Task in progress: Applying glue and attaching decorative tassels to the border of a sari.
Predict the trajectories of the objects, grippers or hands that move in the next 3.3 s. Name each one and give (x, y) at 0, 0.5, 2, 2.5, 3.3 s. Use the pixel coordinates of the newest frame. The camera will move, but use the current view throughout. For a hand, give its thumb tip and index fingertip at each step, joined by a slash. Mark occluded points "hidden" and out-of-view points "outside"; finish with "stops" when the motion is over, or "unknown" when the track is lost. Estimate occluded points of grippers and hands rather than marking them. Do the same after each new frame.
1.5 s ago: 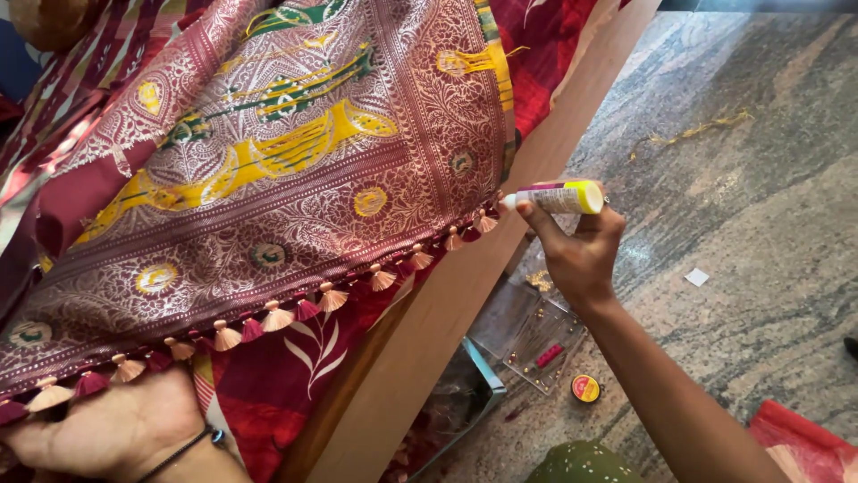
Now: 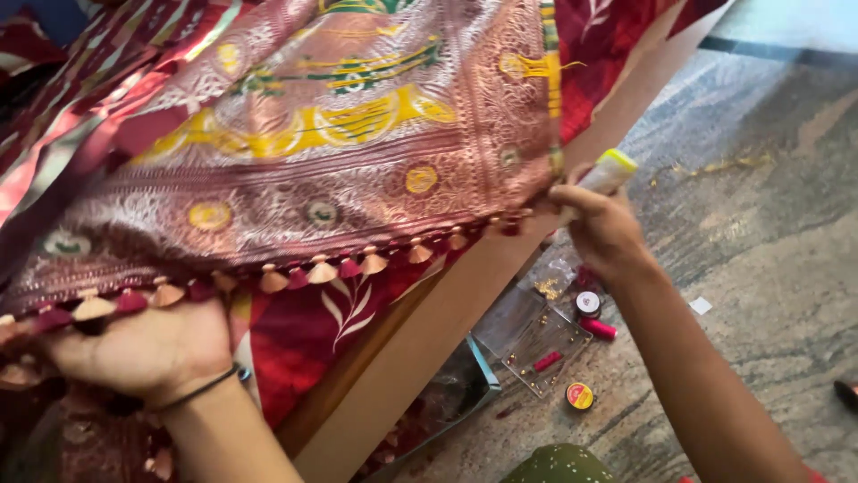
maroon and gold sari with tassels: (315, 161) (358, 235) outside stops
white glue bottle with yellow cap: (601, 181) (751, 85) outside outside outside
left hand: (27, 312)/(87, 242) (499, 361)/(533, 339) outside outside outside
right hand: (557, 192)/(575, 179) (714, 101)/(736, 87) outside outside outside

